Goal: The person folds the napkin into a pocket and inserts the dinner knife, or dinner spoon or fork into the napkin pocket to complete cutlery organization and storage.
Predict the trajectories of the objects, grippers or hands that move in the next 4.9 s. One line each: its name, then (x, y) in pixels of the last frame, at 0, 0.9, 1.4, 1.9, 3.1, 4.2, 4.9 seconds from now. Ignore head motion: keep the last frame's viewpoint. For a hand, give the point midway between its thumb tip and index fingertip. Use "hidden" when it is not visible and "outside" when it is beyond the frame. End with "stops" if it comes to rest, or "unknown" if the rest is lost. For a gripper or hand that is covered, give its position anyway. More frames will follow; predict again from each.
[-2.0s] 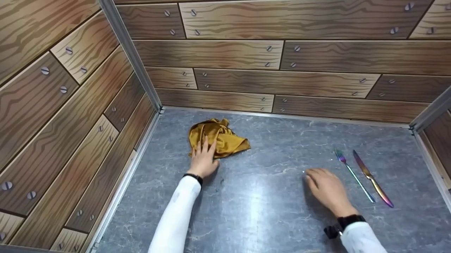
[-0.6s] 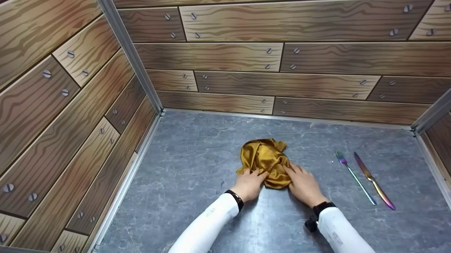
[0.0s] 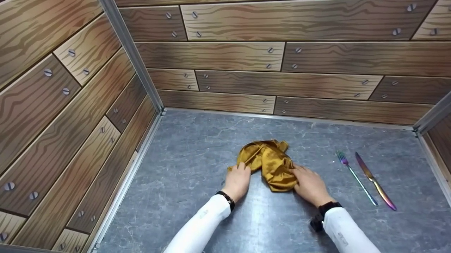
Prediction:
gold satin napkin: (269, 162) (274, 163) (276, 163) (276, 163) (268, 168) (260, 165) (259, 165)
left hand: (252, 174) (244, 170) (243, 168) (232, 156) (239, 156) (224, 142) (211, 147)
right hand: (296, 178) (309, 167) (318, 159) (324, 155) (312, 169) (324, 160) (325, 160)

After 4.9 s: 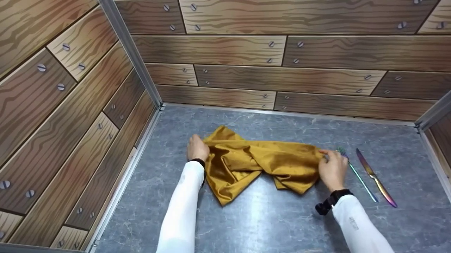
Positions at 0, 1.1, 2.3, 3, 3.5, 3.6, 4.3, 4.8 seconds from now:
gold satin napkin: (259, 162) (259, 168) (261, 157) (263, 154) (264, 149) (264, 151) (264, 158) (263, 157)
left hand: (210, 143) (236, 149) (255, 168) (242, 183) unknown
right hand: (325, 157) (310, 168) (309, 168) (300, 186) (324, 174) (329, 173) (332, 179) (300, 200)

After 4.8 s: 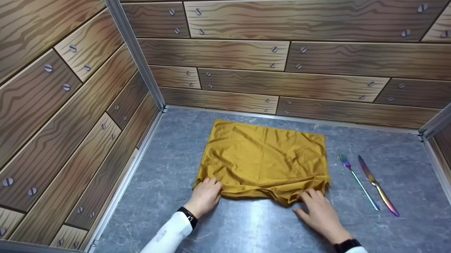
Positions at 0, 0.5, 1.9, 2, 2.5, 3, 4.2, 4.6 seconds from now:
gold satin napkin: (264, 162) (265, 162) (266, 183) stops
right hand: (301, 206) (312, 193) (319, 210) (319, 209) (322, 212) (331, 224) (319, 187) (320, 187)

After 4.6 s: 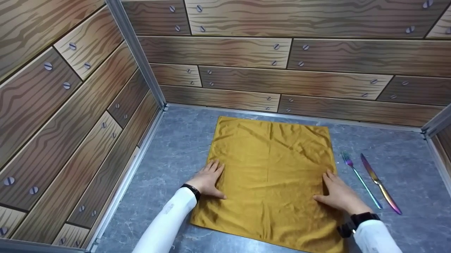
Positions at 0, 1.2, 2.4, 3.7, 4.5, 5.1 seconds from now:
left hand: (231, 182) (233, 158) (233, 142) (232, 137) (230, 127) (227, 120)
right hand: (322, 186) (325, 168) unknown

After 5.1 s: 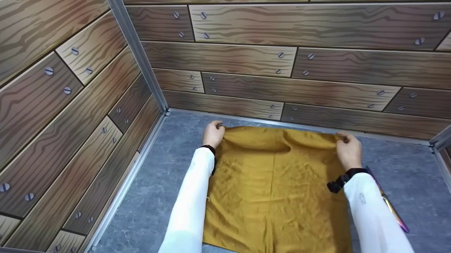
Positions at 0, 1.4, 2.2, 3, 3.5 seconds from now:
gold satin napkin: (274, 188) (273, 180) (274, 187) (275, 199) (277, 203)
left hand: (229, 128) (223, 117) (218, 135) (210, 171) (208, 195)
right hand: (342, 139) (347, 135) (351, 153) (360, 190) (361, 217)

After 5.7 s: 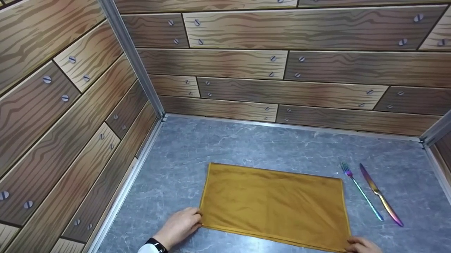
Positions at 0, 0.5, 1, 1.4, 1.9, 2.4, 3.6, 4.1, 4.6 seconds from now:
left hand: (210, 223) (209, 217) (209, 218) (211, 220) (258, 197) (277, 183) (262, 175) (243, 170) unknown

